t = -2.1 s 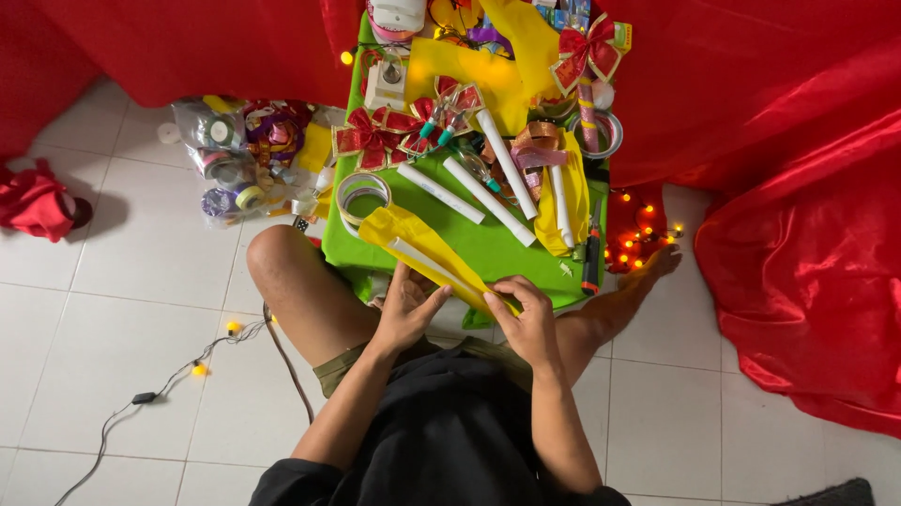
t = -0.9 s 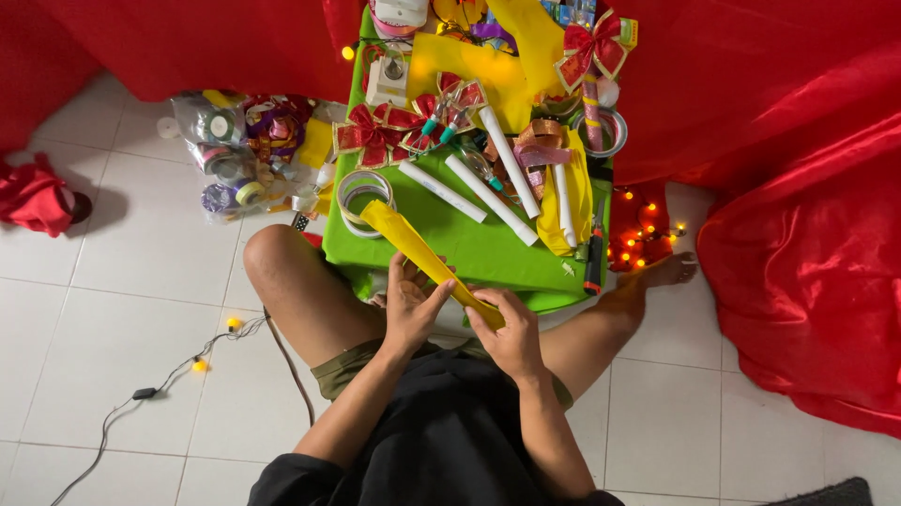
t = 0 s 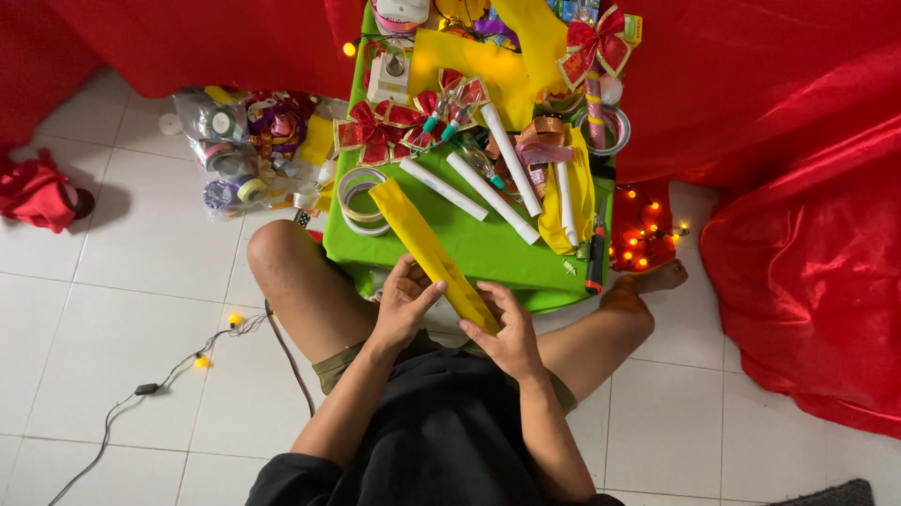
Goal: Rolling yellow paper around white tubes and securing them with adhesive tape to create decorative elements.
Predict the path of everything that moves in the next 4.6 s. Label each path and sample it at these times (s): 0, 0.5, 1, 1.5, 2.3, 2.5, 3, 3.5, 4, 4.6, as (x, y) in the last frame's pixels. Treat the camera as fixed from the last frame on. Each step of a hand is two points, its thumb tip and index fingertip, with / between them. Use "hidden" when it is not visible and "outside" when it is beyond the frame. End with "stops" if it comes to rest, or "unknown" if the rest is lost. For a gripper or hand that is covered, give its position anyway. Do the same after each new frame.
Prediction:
yellow paper wrapped around a white tube: (432, 256) (429, 262) (420, 269) (415, 280) (413, 281) (429, 271) (446, 256) (451, 246) (454, 241) (471, 238)
left hand: (444, 283)/(436, 252) (454, 288)/(443, 255) (424, 267)/(418, 251) (393, 265)/(383, 251) (382, 251)/(381, 245) (418, 262)/(416, 246) (442, 256)/(436, 238) (446, 247)/(431, 230) (438, 258)/(449, 250) (448, 245)/(461, 237)
right hand: (462, 323)/(479, 284) (460, 310)/(465, 286) (464, 301)/(462, 291) (459, 305)/(451, 301) (454, 311)/(456, 294) (465, 308)/(477, 281) (482, 282)/(487, 251) (489, 268)/(488, 244) (494, 267)/(489, 248) (517, 249)/(518, 240)

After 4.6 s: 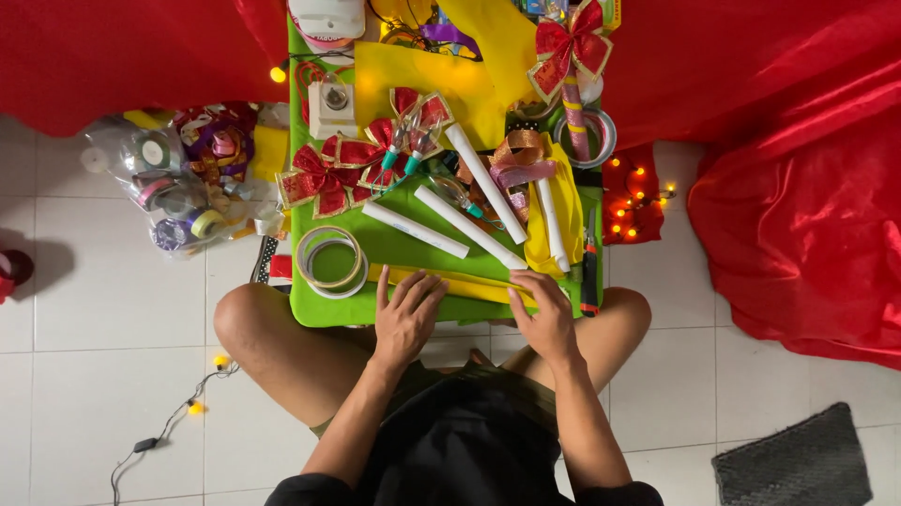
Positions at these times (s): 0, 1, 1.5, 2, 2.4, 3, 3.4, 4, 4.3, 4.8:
yellow paper wrapped around a white tube: (458, 284) (460, 285) (451, 285) (438, 284) (440, 286) (439, 283) (440, 285) (457, 288) stops
white tape roll: (334, 267) (334, 267) (334, 267) (334, 267) (331, 268) (336, 268) (325, 282) (441, 337) (464, 329) (474, 321)
left hand: (433, 293)/(446, 285) (445, 294)/(448, 291) (436, 304)/(446, 295) (345, 292)/(342, 280) (349, 291)/(334, 289) (353, 297)/(338, 285) (328, 302)/(322, 292) (417, 339)/(425, 334) (436, 328)/(451, 307) (459, 333)/(460, 310)
right hand: (509, 290)/(509, 280) (489, 301)/(483, 286) (486, 302)/(485, 285) (485, 305)/(487, 288) (490, 307)/(489, 291) (490, 307)/(488, 295) (487, 308)/(484, 297) (463, 357)/(461, 317) (477, 353)/(478, 328) (480, 349)/(482, 326)

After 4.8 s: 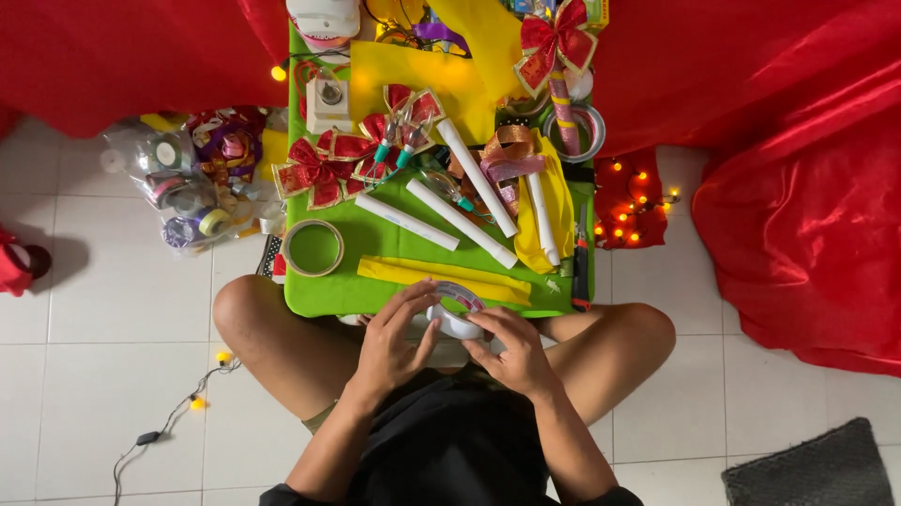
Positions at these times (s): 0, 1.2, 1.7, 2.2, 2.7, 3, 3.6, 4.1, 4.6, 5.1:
white tape roll: (456, 309) (460, 311) (466, 306) (485, 345) (474, 319) (467, 312) (463, 306) (459, 288) (455, 293) (452, 296)
black and orange utility knife: (580, 271) (580, 271) (580, 271) (580, 271) (581, 264) (582, 262) (599, 275) (596, 277) (616, 270) (598, 266)
left hand: (440, 320)/(441, 298) (443, 325)/(441, 316) (438, 317)/(435, 317) (465, 361)/(480, 331) (475, 355)/(469, 332) (469, 344)/(462, 328) (463, 333)/(455, 326) (475, 323)/(469, 317) (466, 327)/(461, 324) (464, 327)/(458, 326)
right hand: (462, 338)/(464, 315) (470, 338)/(470, 314) (472, 335)/(475, 311) (501, 354)/(490, 327) (575, 280)/(591, 261) (577, 281)/(595, 261) (609, 283)/(612, 272) (608, 272)/(600, 262) (622, 273)/(619, 253) (597, 259)/(585, 257)

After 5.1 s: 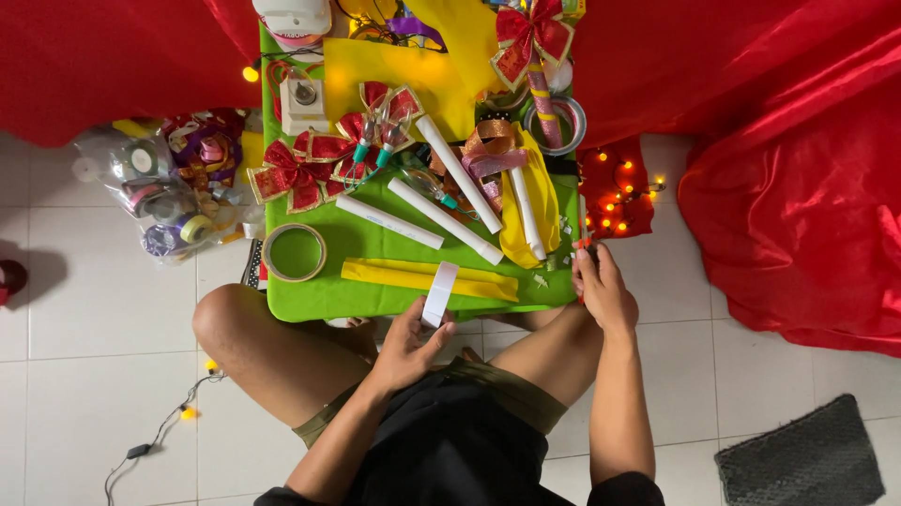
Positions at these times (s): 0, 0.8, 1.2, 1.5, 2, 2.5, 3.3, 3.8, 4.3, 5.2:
white tape roll: (439, 294) (431, 294) (432, 294) (433, 291) (425, 289) (408, 301) (412, 309) (417, 311) (417, 309) (414, 301)
black and orange utility knife: (586, 257) (587, 247) (586, 261) (529, 302) (502, 322) (508, 344) (488, 347) (479, 351) (476, 347) (474, 338)
left hand: (453, 325)/(447, 324) (445, 325)/(441, 324) (443, 326)/(440, 324) (422, 310)/(442, 321) (421, 310)/(438, 320) (421, 341)/(436, 328) (426, 351)/(439, 332) (430, 352)/(443, 332) (434, 346)/(446, 326) (431, 336)/(440, 311)
right hand: (584, 250)/(573, 249) (571, 254)/(573, 241) (568, 271)/(571, 257) (515, 311)/(516, 285) (490, 342)/(493, 311) (511, 351)/(505, 322) (497, 345)/(497, 330) (488, 347)/(488, 334) (486, 344)/(487, 331) (483, 336)/(487, 323)

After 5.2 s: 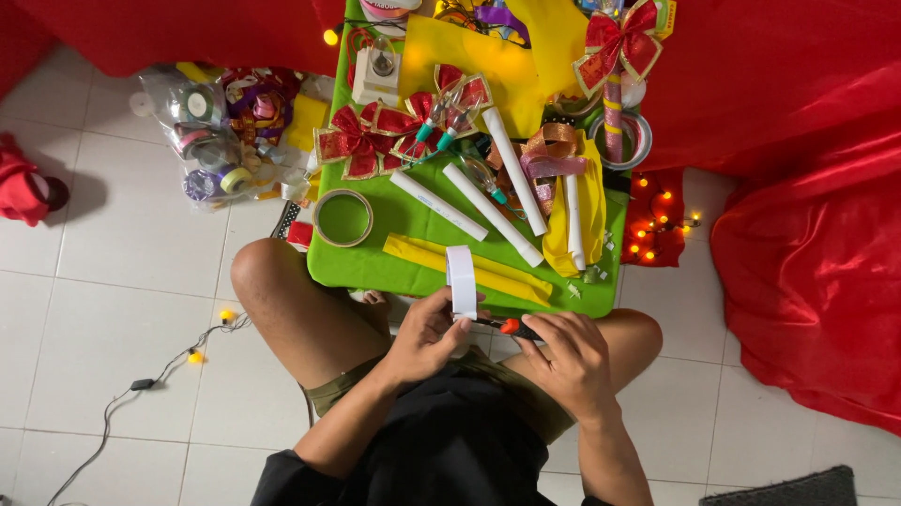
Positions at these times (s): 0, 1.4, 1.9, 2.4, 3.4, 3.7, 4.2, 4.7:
white tape roll: (460, 282) (337, 210) stops
black and orange utility knife: (518, 329) (557, 315) (520, 304) (521, 310) (549, 330) (615, 342) (524, 367) (505, 373)
small piece of white tape: hidden hidden (460, 303) (477, 324) (454, 345) (436, 354) (437, 372) (445, 370)
left hand: (471, 320)/(482, 298) (373, 242)/(355, 213) (464, 310)/(464, 287) (483, 332)/(481, 308) (449, 347)/(448, 328) (428, 354)/(431, 337) (435, 372)/(431, 352) (445, 377)/(425, 356)
right hand: (519, 330)/(527, 318) (547, 321)/(564, 305) (484, 314)/(492, 301) (487, 318)/(500, 307) (533, 339)/(532, 324) (605, 338)/(607, 326) (519, 380)/(512, 347) (498, 382)/(499, 355)

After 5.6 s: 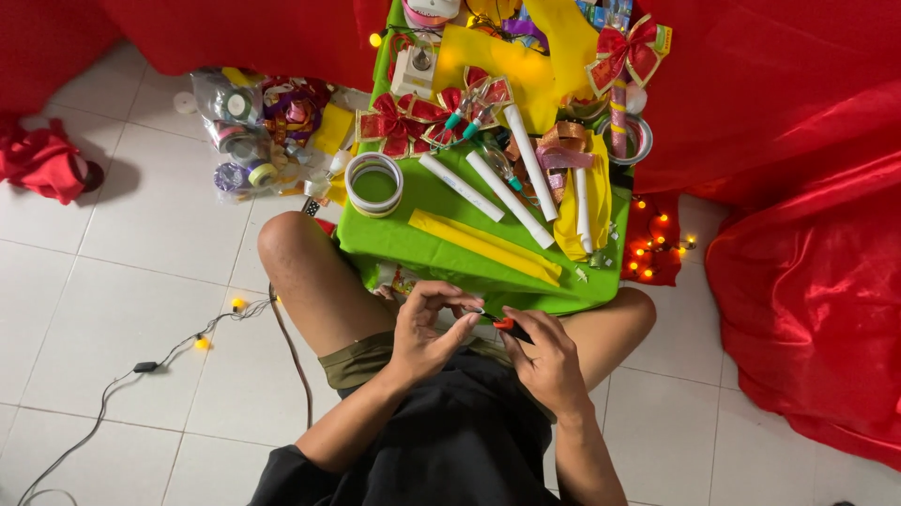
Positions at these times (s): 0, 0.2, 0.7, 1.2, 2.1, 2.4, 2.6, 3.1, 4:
black and orange utility knife: (512, 327) (512, 325) (524, 306) (623, 273) (608, 250) (608, 240) (608, 241) (610, 242) (611, 250)
small piece of white tape: (477, 311) (477, 307) (486, 290) (441, 231) hidden hidden hidden hidden hidden
left hand: (479, 316)/(460, 293) (477, 311)/(458, 291) (487, 296)/(464, 271) (442, 247)/(429, 227) (349, 206)/(374, 199) (371, 214)/(373, 183) (375, 220)/(376, 188) (377, 221)/(381, 189) (472, 270)/(462, 265)
right hand: (503, 332)/(505, 310) (503, 332)/(505, 309) (517, 316)/(521, 292) (615, 281)/(631, 277) (616, 252)/(627, 247) (607, 249)/(613, 246) (607, 251)/(612, 247) (609, 253)/(612, 249) (494, 280)/(486, 276)

